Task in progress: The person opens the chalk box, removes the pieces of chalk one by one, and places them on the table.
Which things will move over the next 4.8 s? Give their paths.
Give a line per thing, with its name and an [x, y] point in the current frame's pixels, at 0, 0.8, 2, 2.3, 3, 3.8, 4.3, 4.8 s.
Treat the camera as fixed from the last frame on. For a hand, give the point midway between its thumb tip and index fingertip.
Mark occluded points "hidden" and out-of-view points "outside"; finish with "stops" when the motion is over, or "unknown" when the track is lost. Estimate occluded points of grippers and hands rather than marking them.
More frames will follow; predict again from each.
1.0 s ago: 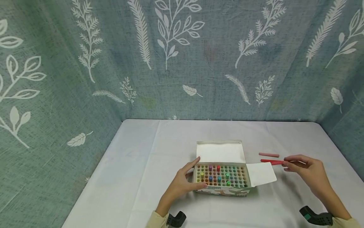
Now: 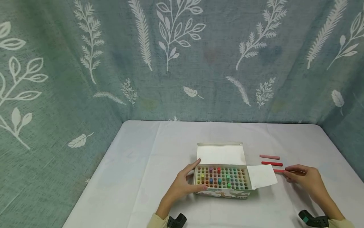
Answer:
right hand: [277, 170] [275, 169] [262, 162] [253, 166] [231, 171] [219, 179] stops

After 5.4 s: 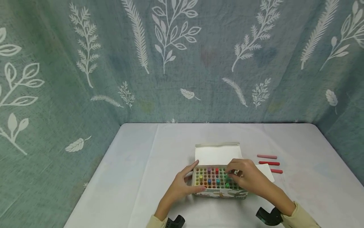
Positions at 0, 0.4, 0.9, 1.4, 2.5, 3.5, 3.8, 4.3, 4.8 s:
mint green chalk stick: [227, 177] [229, 176] [233, 174] [241, 169] [260, 169] [276, 168] [279, 168] [282, 170] [278, 175]
right hand: [219, 175] [222, 173] [229, 170] [239, 166] [261, 166] [280, 165] [284, 165] [286, 169] [276, 173]

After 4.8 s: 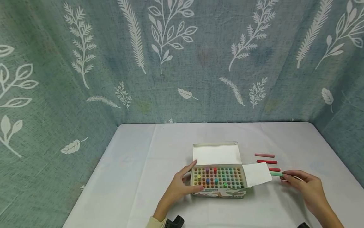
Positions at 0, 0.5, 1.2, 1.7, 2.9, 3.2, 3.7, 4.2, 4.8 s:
right hand: [274, 172] [271, 173] [271, 174] [271, 168] [242, 169] [230, 172] [218, 182] [215, 188] [214, 189]

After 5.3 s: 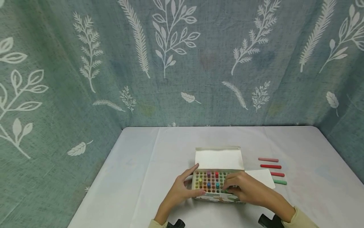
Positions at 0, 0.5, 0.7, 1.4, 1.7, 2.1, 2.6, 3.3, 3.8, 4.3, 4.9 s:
bright green chalk stick: hidden hidden hidden [227, 188] [228, 188] [232, 185] [243, 181] [257, 178] [270, 177] [280, 179] [290, 183]
right hand: [217, 191] [216, 192] [215, 192] [218, 185] [221, 185] [229, 179] [242, 177] [257, 173] [274, 172] [284, 173] [292, 179]

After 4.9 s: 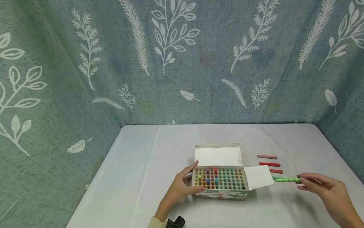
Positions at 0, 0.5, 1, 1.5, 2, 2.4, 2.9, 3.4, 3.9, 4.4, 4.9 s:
bright green chalk stick: [288, 180] [282, 184] [277, 185] stops
right hand: [290, 175] [282, 182] [277, 183] [276, 181] [272, 169] [248, 168] [228, 171] [214, 172] [205, 172] [205, 173] [206, 169]

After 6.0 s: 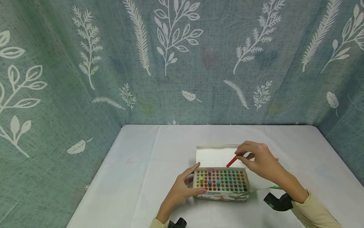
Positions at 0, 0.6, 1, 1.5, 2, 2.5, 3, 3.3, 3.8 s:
red chalk stick: [233, 161] [254, 155] [263, 154] [277, 154] [284, 155] [289, 155] [292, 156] [292, 158] [292, 159]
right hand: [230, 157] [253, 151] [264, 149] [278, 149] [287, 150] [291, 150] [293, 153] [294, 154] [295, 156]

